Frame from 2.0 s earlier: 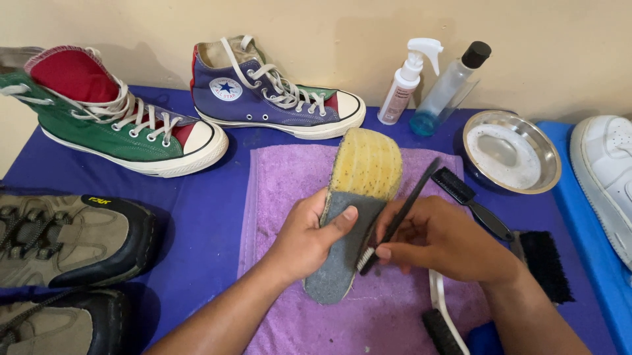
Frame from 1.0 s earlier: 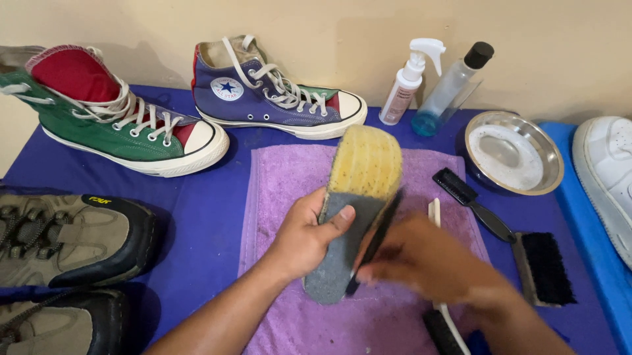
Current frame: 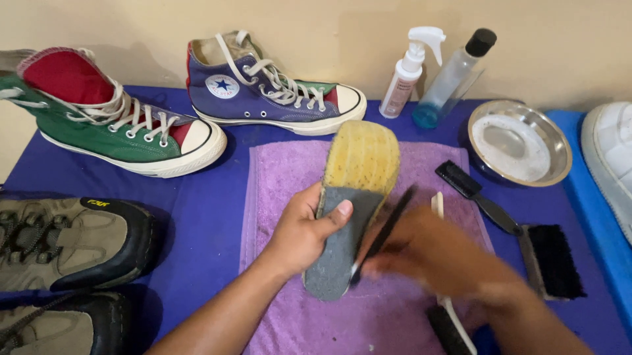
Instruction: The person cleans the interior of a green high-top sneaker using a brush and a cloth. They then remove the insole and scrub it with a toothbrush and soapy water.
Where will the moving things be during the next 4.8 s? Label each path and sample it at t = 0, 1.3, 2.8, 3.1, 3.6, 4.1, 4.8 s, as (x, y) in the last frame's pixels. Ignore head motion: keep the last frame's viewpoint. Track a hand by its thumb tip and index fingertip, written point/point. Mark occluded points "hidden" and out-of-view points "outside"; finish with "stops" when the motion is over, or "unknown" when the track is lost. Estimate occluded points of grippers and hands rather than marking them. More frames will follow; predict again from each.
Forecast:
black toothbrush with white bristles: (384, 234) (377, 250) (395, 237) (401, 229) (576, 133) (569, 142) (558, 140)
right hand: (363, 268)/(364, 271) (357, 282)/(354, 284) (368, 276)/(363, 271) (374, 263)/(368, 254) (527, 130)/(544, 128) (555, 138)/(553, 133) (559, 125)/(538, 140)

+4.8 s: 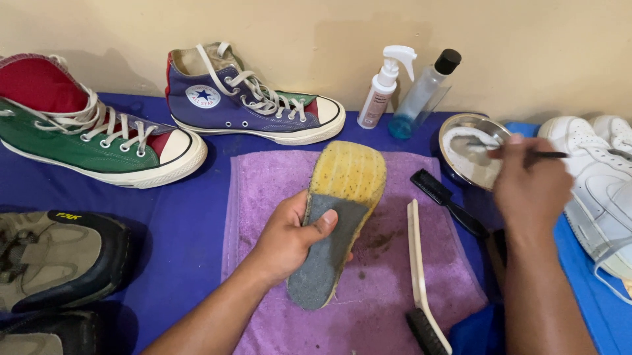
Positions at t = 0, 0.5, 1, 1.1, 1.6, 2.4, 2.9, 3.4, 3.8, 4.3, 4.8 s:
black toothbrush with white bristles: (517, 151) (529, 148) (508, 151) (519, 149) (503, 155) (534, 147) (426, 194) (417, 190) (437, 184) (421, 192) (443, 179)
right hand: (517, 137)/(501, 151) (530, 132)/(510, 153) (497, 147)/(498, 145) (510, 146)/(507, 146) (490, 150)/(489, 155) (570, 133)/(548, 144) (418, 189)/(404, 188) (399, 182)/(386, 190) (416, 170)/(407, 184) (406, 183)/(388, 190) (426, 166)/(415, 184)

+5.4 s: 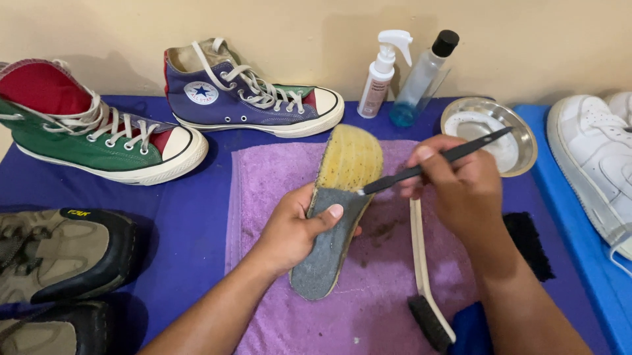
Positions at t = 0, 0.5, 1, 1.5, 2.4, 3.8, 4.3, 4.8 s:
black toothbrush with white bristles: (437, 161) (420, 164) (416, 165) (394, 182) (409, 174) (376, 205) (366, 223) (375, 210)
left hand: (343, 209)/(350, 197) (340, 201)/(351, 195) (348, 198)/(356, 205) (346, 198)/(355, 204) (343, 198)/(353, 200) (331, 196)/(338, 194) stops
right hand: (418, 149)/(409, 166) (411, 154)/(398, 167) (407, 154)/(393, 169) (380, 182)/(374, 193) (402, 174)/(388, 180) (362, 209)/(358, 215) (350, 227)/(351, 233) (360, 214)/(358, 220)

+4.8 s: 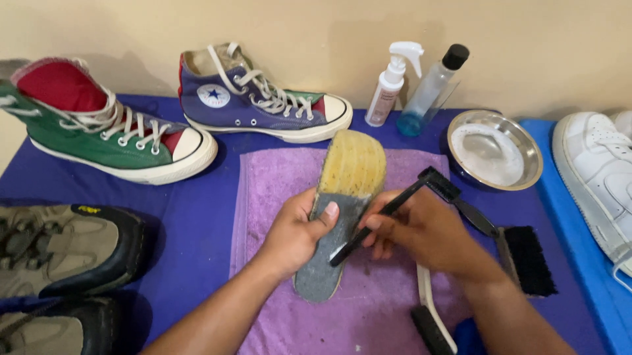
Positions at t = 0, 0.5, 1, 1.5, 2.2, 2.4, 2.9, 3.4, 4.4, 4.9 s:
black toothbrush with white bristles: (380, 217) (378, 217) (375, 224) (520, 159) (529, 156) (537, 152) (446, 179) (426, 199) stops
small black handled brush: (457, 201) (457, 201) (457, 201) (457, 201) (457, 201) (457, 201) (457, 201) (459, 202) (514, 164) (531, 150)
right hand: (366, 221)/(363, 227) (365, 219)/(363, 224) (364, 228)/(359, 236) (511, 138)/(500, 157) (527, 144)/(505, 150) (528, 146)/(527, 146) (438, 189)/(431, 174) (471, 205)/(465, 188) (507, 169)/(515, 153) (532, 157)/(533, 150)

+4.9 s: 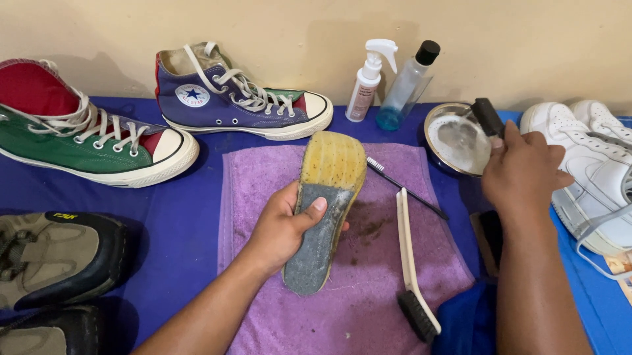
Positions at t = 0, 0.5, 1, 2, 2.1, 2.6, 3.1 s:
small black handled brush: (501, 139) (506, 135) (493, 147) (404, 179) (365, 203) (376, 186) (339, 232)
left hand: (327, 201)/(332, 192) (327, 201)/(332, 194) (328, 200)/(332, 193) (307, 181)/(333, 187) (305, 184)/(329, 182) (319, 192)/(335, 179) (316, 190)/(329, 185)
right hand: (503, 146)/(504, 140) (507, 141)/(510, 124) (492, 149)/(488, 135) (418, 190)/(400, 165) (384, 211)/(359, 198) (366, 182)/(385, 179) (322, 238)/(344, 224)

